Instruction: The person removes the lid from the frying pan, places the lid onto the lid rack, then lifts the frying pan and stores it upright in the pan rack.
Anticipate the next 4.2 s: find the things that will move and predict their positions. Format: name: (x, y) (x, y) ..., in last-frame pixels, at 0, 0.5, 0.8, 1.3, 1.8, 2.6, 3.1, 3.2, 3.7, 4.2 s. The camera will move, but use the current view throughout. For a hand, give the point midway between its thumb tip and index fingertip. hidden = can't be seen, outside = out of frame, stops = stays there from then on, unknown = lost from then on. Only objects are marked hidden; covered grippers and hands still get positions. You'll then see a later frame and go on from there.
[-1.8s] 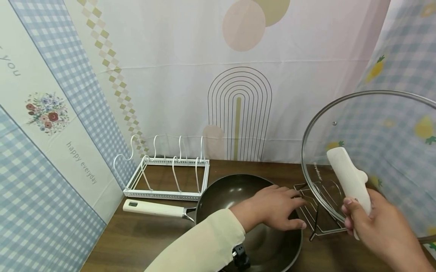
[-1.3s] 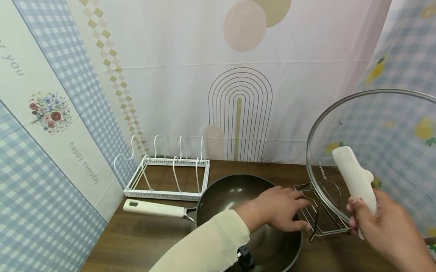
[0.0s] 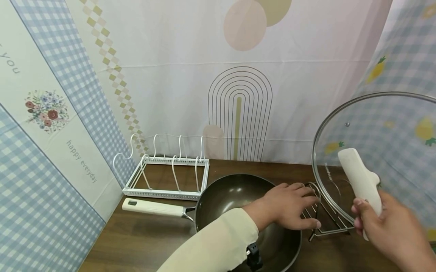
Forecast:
glass lid with white handle: (388, 168) (386, 170) (385, 172) (382, 174) (384, 174) (384, 177) (383, 178) (382, 179) (379, 180) (379, 183)
left hand: (320, 211) (322, 206) stops
right hand: (357, 203) (354, 202) (353, 203) (351, 202) (352, 205) (354, 206) (353, 206) (353, 207) (351, 208) (349, 209)

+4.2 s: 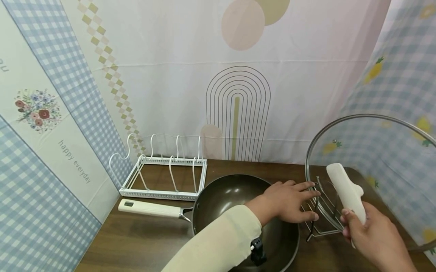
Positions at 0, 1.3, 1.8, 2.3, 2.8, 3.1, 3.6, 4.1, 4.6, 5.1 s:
glass lid with white handle: (375, 183) (371, 184) (370, 185) (369, 187) (369, 186) (367, 186) (367, 186) (364, 186) (359, 185) (356, 184)
right hand: (346, 209) (343, 210) (342, 212) (340, 212) (338, 213) (337, 212) (337, 211) (335, 210) (332, 209) (329, 208)

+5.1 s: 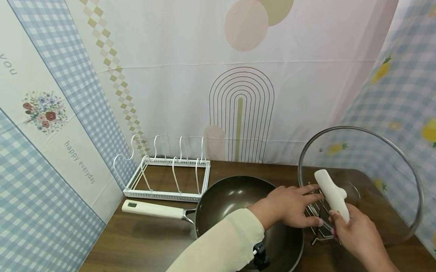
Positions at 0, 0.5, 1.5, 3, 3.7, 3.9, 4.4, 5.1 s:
glass lid with white handle: (360, 187) (362, 187) (362, 187) (366, 190) (367, 192) stops
left hand: (325, 208) (326, 209) (326, 209) (326, 209) (324, 209) (323, 209) (323, 211) (310, 207)
right hand: (333, 210) (334, 210) (336, 209) (341, 210) (347, 209) (346, 209) (352, 208) (347, 205)

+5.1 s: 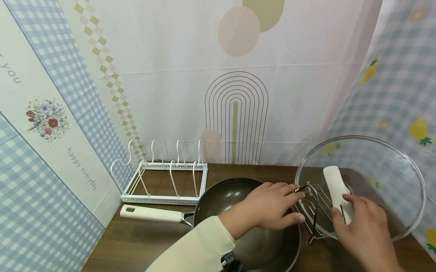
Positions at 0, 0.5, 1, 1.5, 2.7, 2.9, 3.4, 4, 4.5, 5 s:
left hand: (306, 206) (288, 211) (267, 208) (252, 206) (212, 207) (206, 206) (191, 208) (182, 219) stops
right hand: (341, 202) (321, 205) (304, 213) (301, 214) (295, 223) (294, 224) (293, 228) (293, 231) (293, 232) (293, 228)

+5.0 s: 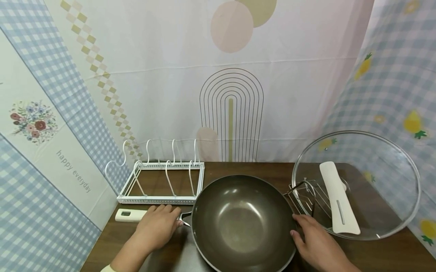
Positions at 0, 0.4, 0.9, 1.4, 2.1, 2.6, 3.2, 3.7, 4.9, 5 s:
dark frying pan with white handle: (244, 224) (245, 223) (245, 222) (246, 217) (247, 210) (246, 209) (246, 207) (246, 204) (247, 195) (247, 194)
left hand: (181, 221) (182, 221) (183, 220) (186, 216) (188, 213) (180, 216) (174, 221) (176, 221) (182, 213) (182, 212)
right hand: (292, 224) (291, 223) (291, 225) (290, 227) (287, 231) (288, 227) (287, 225) (286, 225) (282, 216) (282, 215)

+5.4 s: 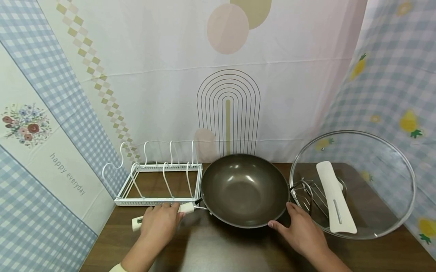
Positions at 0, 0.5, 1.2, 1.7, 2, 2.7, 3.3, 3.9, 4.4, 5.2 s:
dark frying pan with white handle: (245, 191) (245, 189) (244, 189) (244, 186) (244, 184) (243, 180) (242, 178) stops
left hand: (182, 211) (182, 211) (168, 216) (172, 217) (175, 223) (189, 232) (203, 240) (220, 250) (235, 252) (250, 253)
right hand: (280, 211) (279, 210) (270, 223) (271, 219) (268, 221) (262, 224) (260, 224) (258, 226) (260, 228) (263, 234)

